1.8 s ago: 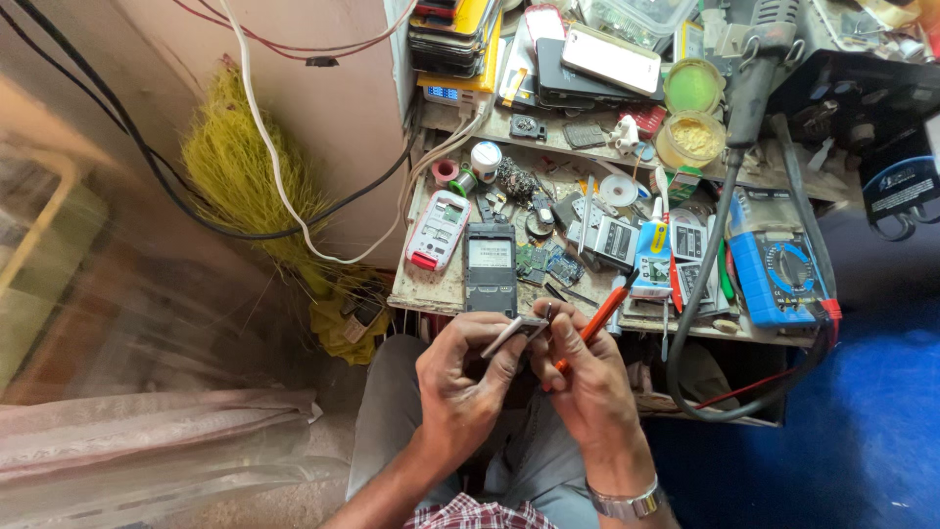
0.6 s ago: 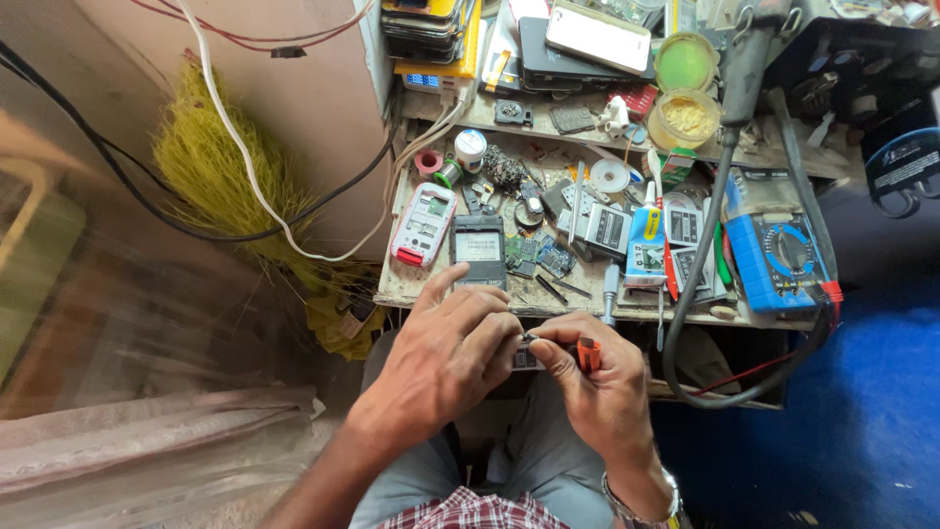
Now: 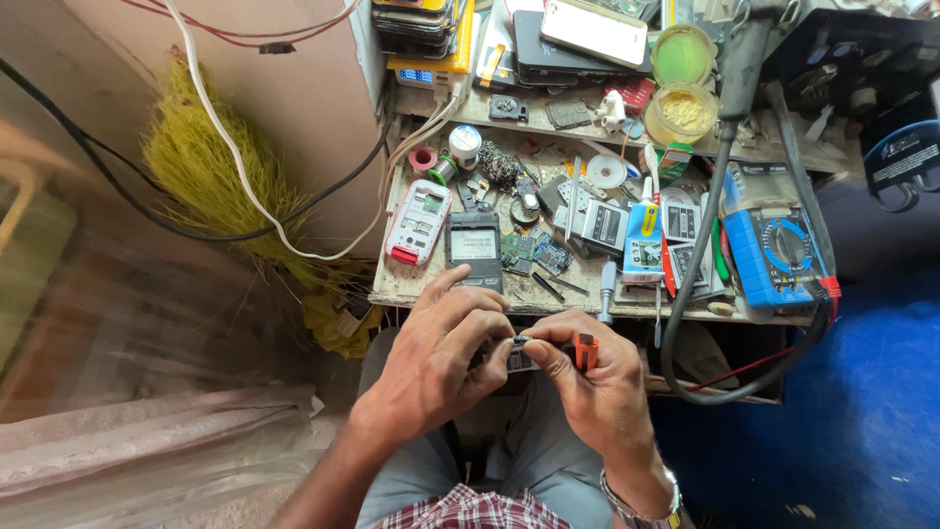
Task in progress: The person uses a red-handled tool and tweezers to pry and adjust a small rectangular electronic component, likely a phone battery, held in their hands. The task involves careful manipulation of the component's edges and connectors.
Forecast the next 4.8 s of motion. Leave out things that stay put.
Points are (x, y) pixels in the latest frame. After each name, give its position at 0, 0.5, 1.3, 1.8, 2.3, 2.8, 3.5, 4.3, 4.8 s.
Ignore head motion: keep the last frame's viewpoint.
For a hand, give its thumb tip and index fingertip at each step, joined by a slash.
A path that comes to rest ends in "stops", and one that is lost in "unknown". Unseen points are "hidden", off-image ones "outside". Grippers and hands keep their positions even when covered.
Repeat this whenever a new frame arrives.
red-handled utility knife: (585, 350) (615, 355) (622, 376) (608, 373) (601, 364) (603, 369) (535, 351) (521, 339) (522, 339)
white phone battery with black label: (519, 356) (521, 350) (518, 358) (520, 354) (517, 349) (523, 349) (495, 312) (499, 314) (501, 322)
left hand: (507, 348)/(504, 330) (505, 369)/(495, 332) (507, 372)/(491, 353) (500, 364)/(489, 349) (495, 353)/(487, 330) (494, 359)/(500, 343) (476, 334)/(479, 312) (479, 340)/(483, 313) (482, 342)/(485, 319)
right hand: (527, 348)/(529, 338) (548, 344)/(548, 337) (542, 355)/(545, 344) (538, 356)/(543, 331) (533, 358)/(536, 343) (533, 353)/(540, 337) (540, 367)/(534, 323) (529, 356)/(519, 321) (534, 358)/(526, 327)

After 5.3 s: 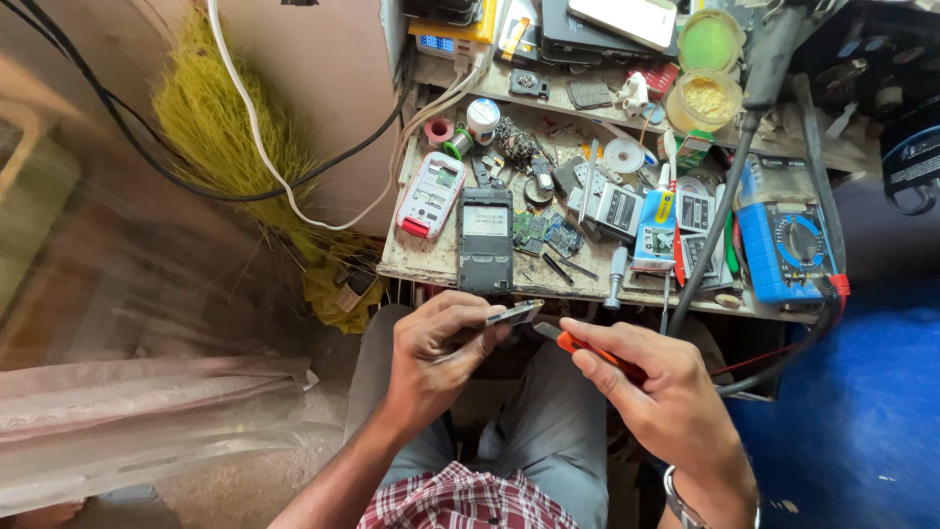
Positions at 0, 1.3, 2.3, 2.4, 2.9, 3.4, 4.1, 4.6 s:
red-handled utility knife: (585, 350) (592, 387) (594, 423) (594, 426) (607, 457) (612, 474) (615, 431) (617, 415)
white phone battery with black label: (513, 313) (526, 365) (524, 385) (526, 385) (532, 416) (534, 434) (547, 397) (554, 379)
left hand: (499, 332)/(500, 307) (511, 374)/(512, 343) (512, 392)/(510, 385) (513, 390)/(509, 382) (514, 422)/(519, 417) (519, 441)/(525, 439) (533, 405)/(532, 377) (541, 382)/(536, 373)
right hand: (580, 362)/(568, 324) (546, 378)/(544, 365) (544, 396)/(545, 387) (544, 399)/(547, 389) (552, 427)/(556, 417) (557, 443)/(561, 434) (566, 409)/(563, 403) (570, 392)/(570, 389)

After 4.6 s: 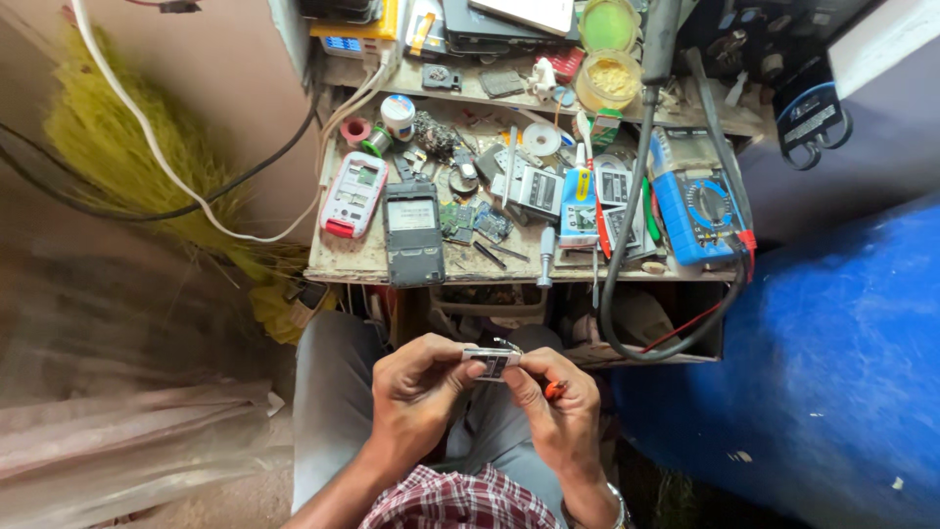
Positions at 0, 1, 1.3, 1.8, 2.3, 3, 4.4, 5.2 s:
red-handled utility knife: (554, 389) (550, 380) (660, 325) (657, 275) (677, 267) (676, 290) (675, 318) (590, 355)
white phone battery with black label: (491, 363) (483, 353) (453, 335) (454, 336) (470, 340) (482, 341) (503, 266) (540, 192)
beige Celkon phone battery: hidden hidden hidden hidden hidden hidden (670, 258) (586, 281)
left hand: (477, 367)/(472, 359) (475, 361)/(475, 349) (443, 342)/(443, 326) (448, 343)/(446, 326) (462, 347)/(464, 332) (473, 350)/(472, 336) (496, 276)/(486, 228) (540, 261)/(535, 241)
right hand: (507, 373)/(509, 371) (504, 362)/(504, 353) (633, 296)/(639, 286) (647, 260)/(676, 252) (641, 251)/(655, 257) (645, 254)/(646, 256) (683, 275)/(696, 255) (586, 306)/(588, 293)

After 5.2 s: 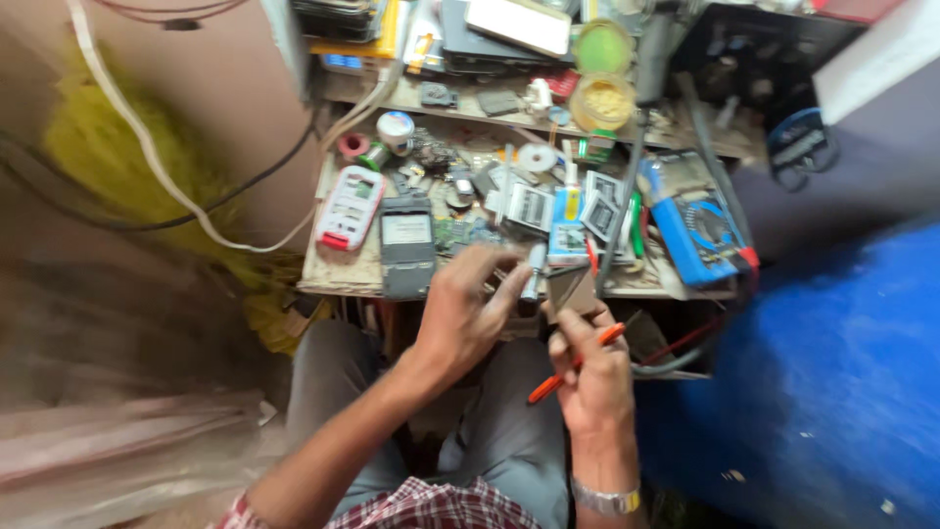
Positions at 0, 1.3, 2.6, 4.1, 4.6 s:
red-handled utility knife: (576, 364) (452, 260) (491, 321) (490, 297) (495, 288)
beige Celkon phone battery: (571, 291) (414, 244) (417, 287) (417, 294) (422, 297)
dark phone with open back: (407, 245) (406, 233) (415, 294) (417, 301) (423, 306)
left hand: (525, 272)/(520, 253) (403, 250)/(381, 234) (396, 311)/(410, 304) (399, 315)/(410, 301) (397, 309)/(417, 295)
right hand: (571, 316)/(573, 303) (416, 263)/(428, 230) (431, 321)/(454, 258) (446, 304)/(444, 267) (445, 296)/(452, 271)

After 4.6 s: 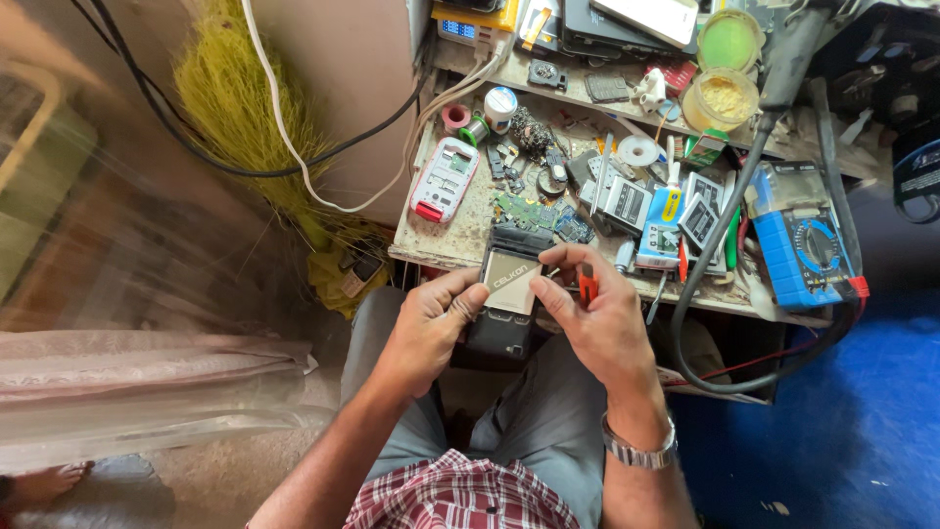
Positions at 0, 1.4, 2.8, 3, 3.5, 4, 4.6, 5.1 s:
red-handled utility knife: (587, 287) (557, 280) (605, 323) (592, 344) (595, 377) (596, 394) (591, 387) (594, 382)
beige Celkon phone battery: (510, 282) (512, 275) (571, 257) (539, 288) (513, 333) (516, 347) (524, 368) (525, 376)
dark phone with open back: (508, 291) (509, 276) (496, 211) (493, 229) stops
left hand: (485, 291)/(503, 280) (485, 275)/(487, 253) (522, 246)/(512, 226) (518, 270)/(541, 280) (505, 337)/(516, 325) (512, 362)/(521, 336) (518, 364)/(524, 351) (520, 363)/(519, 357)
right hand: (536, 286)/(545, 262) (507, 306)/(547, 258) (602, 276)/(599, 274) (575, 301)/(572, 303) (538, 352)/(542, 338) (541, 355)/(546, 344) (540, 361)/(539, 355) (547, 356)/(539, 358)

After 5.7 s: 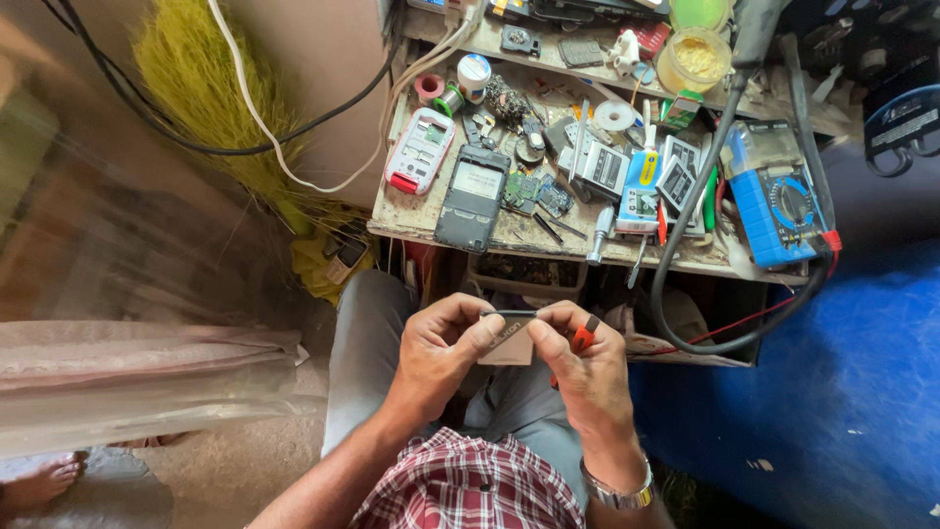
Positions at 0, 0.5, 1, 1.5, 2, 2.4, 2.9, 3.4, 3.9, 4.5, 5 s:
red-handled utility knife: (580, 339) (564, 332) (555, 324) (558, 327) (560, 329) (558, 330) (557, 337) (548, 348) (545, 342) (543, 345) (543, 360)
beige Celkon phone battery: (508, 338) (508, 342) (495, 334) (499, 336) (497, 342) (499, 342) (495, 346) (496, 340) (480, 348) (480, 355) (467, 346)
left hand: (493, 325)/(494, 328) (492, 329)/(492, 328) (477, 312)/(484, 316) (483, 313)/(484, 317) (478, 316)/(483, 322) (480, 314)/(483, 322) (486, 321)/(481, 325) (469, 332)/(474, 324) (470, 333)/(473, 322) (477, 335)/(479, 328) (475, 332)/(473, 333)
right hand: (536, 328)/(531, 326) (513, 322)/(506, 310) (504, 318)/(498, 312) (505, 318)/(499, 314) (505, 327)/(498, 317) (506, 326)/(499, 317) (506, 330)/(499, 320) (518, 326)/(515, 310) (502, 334)/(497, 341) (508, 328)/(502, 344) (491, 336)/(492, 337)

